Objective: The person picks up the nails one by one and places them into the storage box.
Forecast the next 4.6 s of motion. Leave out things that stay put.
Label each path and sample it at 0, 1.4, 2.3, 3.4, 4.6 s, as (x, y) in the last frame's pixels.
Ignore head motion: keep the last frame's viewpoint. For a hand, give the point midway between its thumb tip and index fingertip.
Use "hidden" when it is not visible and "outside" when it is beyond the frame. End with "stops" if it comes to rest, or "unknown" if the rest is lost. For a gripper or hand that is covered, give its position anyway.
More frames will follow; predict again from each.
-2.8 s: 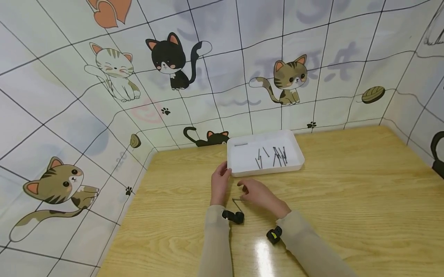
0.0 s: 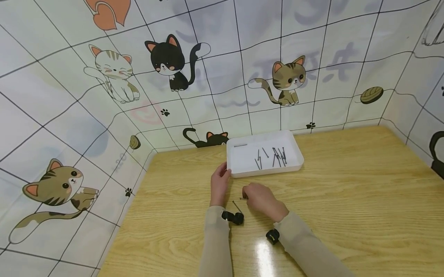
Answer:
thin metal nail: hidden (249, 185) (252, 169) hidden (250, 157)

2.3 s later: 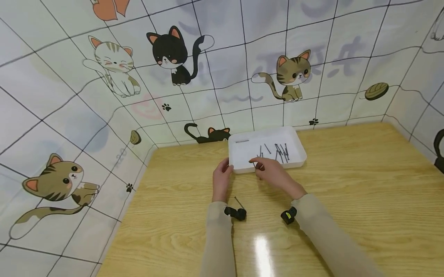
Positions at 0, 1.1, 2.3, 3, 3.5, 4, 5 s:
thin metal nail: (255, 165) hidden (253, 154) (245, 161) hidden hidden hidden
right hand: (255, 165) (255, 147) (260, 147) (259, 141) (256, 146) (248, 167) (245, 180)

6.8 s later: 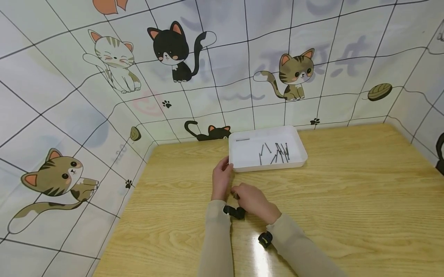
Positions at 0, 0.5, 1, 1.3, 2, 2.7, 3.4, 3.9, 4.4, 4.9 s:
thin metal nail: (235, 197) (238, 197) (243, 191) (246, 183) (248, 155) (256, 150) hidden hidden hidden hidden
right hand: (240, 198) (244, 200) (246, 195) (248, 186) (248, 155) (256, 145) (256, 147) (256, 148) (256, 148) (255, 144)

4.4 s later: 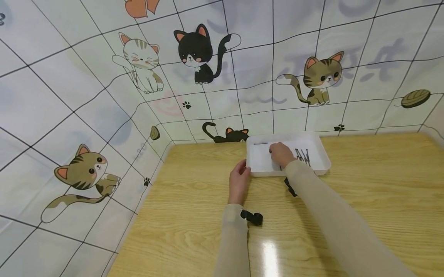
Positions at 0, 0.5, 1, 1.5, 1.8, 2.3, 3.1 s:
right hand: (275, 153) (275, 148) (291, 148) (317, 155) (323, 159) (327, 162) (326, 163)

